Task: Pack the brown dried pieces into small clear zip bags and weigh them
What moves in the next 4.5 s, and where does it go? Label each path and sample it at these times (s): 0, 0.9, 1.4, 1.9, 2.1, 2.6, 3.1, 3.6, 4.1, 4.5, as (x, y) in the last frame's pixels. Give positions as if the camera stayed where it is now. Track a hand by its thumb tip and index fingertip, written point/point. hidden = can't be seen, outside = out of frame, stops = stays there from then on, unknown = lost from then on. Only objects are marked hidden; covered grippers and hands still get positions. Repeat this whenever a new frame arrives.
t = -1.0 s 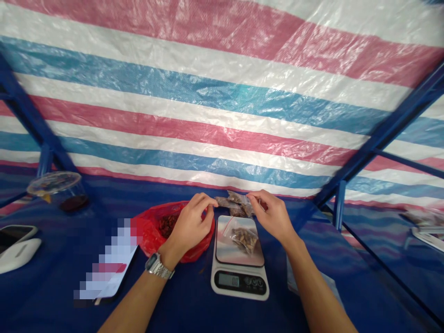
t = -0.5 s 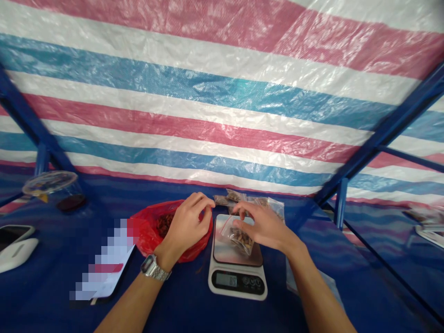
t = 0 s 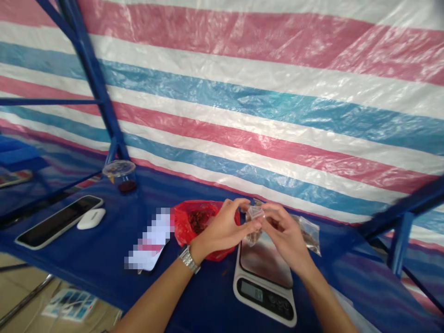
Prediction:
small clear zip bag of brown pieces: (254, 225) (192, 188) (198, 189) (205, 189) (208, 190) (227, 203) (202, 188) (238, 208) (268, 244) (271, 245)
small clear plastic scoop cup: hidden hidden hidden (209, 216) (227, 206) (236, 199) (218, 213) hidden hidden hidden
left hand: (259, 222)/(254, 205) (199, 183)/(199, 190) unknown
right hand: (259, 217)/(261, 208) (211, 217)/(200, 211) (200, 224)/(191, 222) (213, 221)/(213, 212) (229, 210)/(229, 199) (242, 198)/(225, 198) (224, 217)/(217, 213) (241, 215)/(242, 207) (269, 237)/(266, 226) (284, 215)/(281, 215)

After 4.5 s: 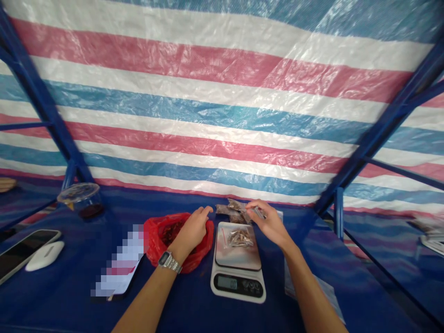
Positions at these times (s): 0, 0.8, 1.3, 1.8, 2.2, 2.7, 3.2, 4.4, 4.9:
small clear zip bag of brown pieces: (240, 239) (240, 239) (236, 232) (234, 209) (232, 211) (232, 211) (233, 213) (269, 222) (269, 222)
left hand: (202, 220)/(215, 211) (215, 203)/(221, 198) (215, 203)/(220, 199) (234, 207)/(236, 205) (227, 203)/(230, 209) (231, 205)/(233, 211) (232, 206)/(234, 208) (217, 199)/(223, 199) (217, 199)/(223, 202)
right hand: (247, 209)/(246, 209) (239, 221)/(237, 217) (230, 239)/(227, 225) (236, 210)/(241, 193) (239, 204)/(238, 207) (239, 204)/(238, 205) (236, 206)/(235, 209) (281, 205)/(280, 205) (295, 200)/(292, 200)

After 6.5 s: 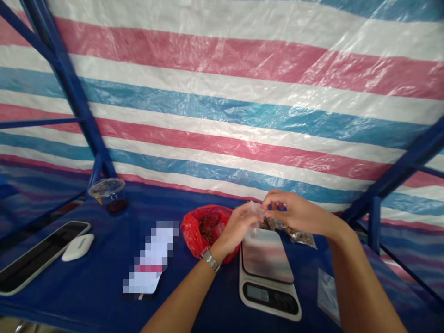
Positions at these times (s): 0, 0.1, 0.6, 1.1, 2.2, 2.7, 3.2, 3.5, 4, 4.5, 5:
small clear zip bag: (255, 217) (258, 218) (259, 212) (207, 243) (190, 236) (192, 251) (185, 247) (205, 225) (245, 204) (243, 212) (236, 210)
small clear plastic scoop cup: hidden hidden hidden hidden (217, 226) (212, 233) (223, 227) (235, 215) (264, 201) (255, 204) (247, 201)
left hand: (263, 217)/(264, 218) (267, 218)/(268, 216) (260, 203)/(263, 206) (214, 232)/(210, 225) (200, 238)/(195, 236) (201, 250)/(196, 237) (198, 241)/(189, 237) (215, 220)/(206, 207) (252, 209)/(250, 194) (254, 215)/(249, 196) (252, 211)/(249, 198)
right hand: (264, 211)/(263, 215) (267, 211)/(266, 214) (268, 202)/(264, 203) (223, 229)/(224, 227) (225, 231)/(211, 224) (223, 237)/(211, 237) (226, 235)/(217, 228) (235, 220)/(232, 211) (263, 207)/(259, 198) (258, 210)/(246, 205) (255, 205)/(236, 197)

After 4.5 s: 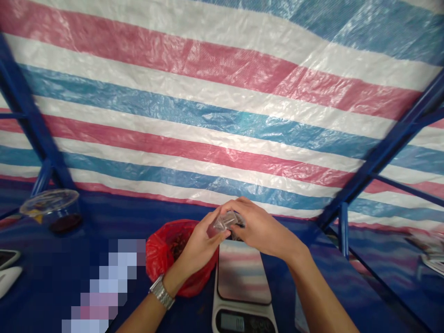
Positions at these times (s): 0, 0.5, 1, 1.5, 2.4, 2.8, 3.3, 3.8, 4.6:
small clear zip bag: (219, 227) (211, 224) (211, 228) (204, 232) (179, 223) (179, 230) (184, 218) (184, 218) (183, 214)
small clear plastic scoop cup: (230, 219) (222, 217) (218, 222) (227, 204) (193, 244) (186, 254) (199, 240) (190, 253) (208, 216)
left hand: (231, 229)/(227, 208) (228, 225)/(226, 210) (227, 228)/(226, 213) (220, 221)/(220, 212) (181, 231)/(187, 218) (175, 239)/(191, 229) (183, 224)/(196, 212) (182, 223)/(193, 209) (189, 216)/(189, 200)
right hand: (235, 224)/(221, 219) (230, 219)/(209, 211) (223, 226)/(200, 221) (232, 212)/(217, 203) (201, 250)/(188, 244) (195, 256)/(183, 252) (207, 245)/(197, 240) (197, 254)/(180, 253) (210, 221)/(206, 214)

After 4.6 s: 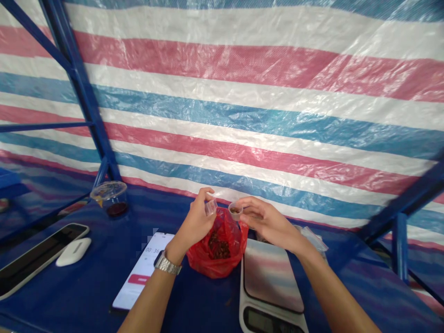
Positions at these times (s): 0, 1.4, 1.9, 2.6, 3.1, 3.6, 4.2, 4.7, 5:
small clear zip bag: (210, 207) (206, 284) (202, 274) (205, 267) (196, 262) (234, 219) (230, 222) (189, 264) (193, 262)
small clear plastic scoop cup: (236, 211) (224, 239) (226, 251) (223, 250) (231, 236) (248, 216) (238, 208) (226, 240) (227, 239)
left hand: (216, 210)/(216, 194) (216, 280)/(207, 257) (215, 271)/(203, 249) (219, 269)/(210, 242) (215, 255)/(195, 235) (250, 221)/(246, 215) (241, 220)/(240, 216) (199, 258)/(193, 266) unknown
right hand: (238, 216)/(233, 208) (231, 242)/(219, 247) (236, 255)/(221, 258) (233, 257)/(218, 253) (241, 242)/(228, 237) (253, 218)/(241, 213) (246, 214)/(230, 203) (238, 244)/(220, 237) (241, 246)/(224, 238)

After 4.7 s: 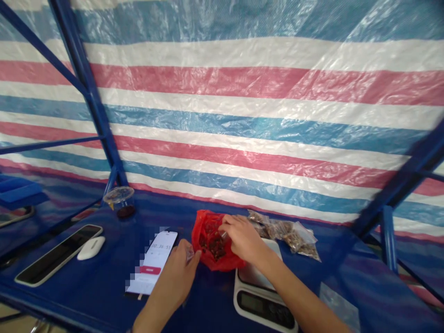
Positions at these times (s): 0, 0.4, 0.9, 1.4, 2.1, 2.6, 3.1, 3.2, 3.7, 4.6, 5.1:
small clear zip bag: (189, 254) (193, 253) (197, 251) (203, 256) (192, 248) (225, 219) (217, 221) (209, 216) (202, 269) (194, 257) (214, 218)
small clear plastic scoop cup: (223, 235) (224, 234) (223, 240) (221, 245) (224, 233) (234, 211) (223, 211) (227, 204) (221, 242) (217, 241) (230, 207)
right hand: (234, 239)/(218, 233) (237, 241)/(221, 234) (230, 238)/(220, 231) (232, 247)/(219, 240) (230, 238)/(223, 233) (239, 215)/(228, 210) (232, 212)/(217, 207) (233, 211)/(220, 205) (233, 245)/(216, 248) (225, 247)/(213, 242) (236, 214)/(228, 205)

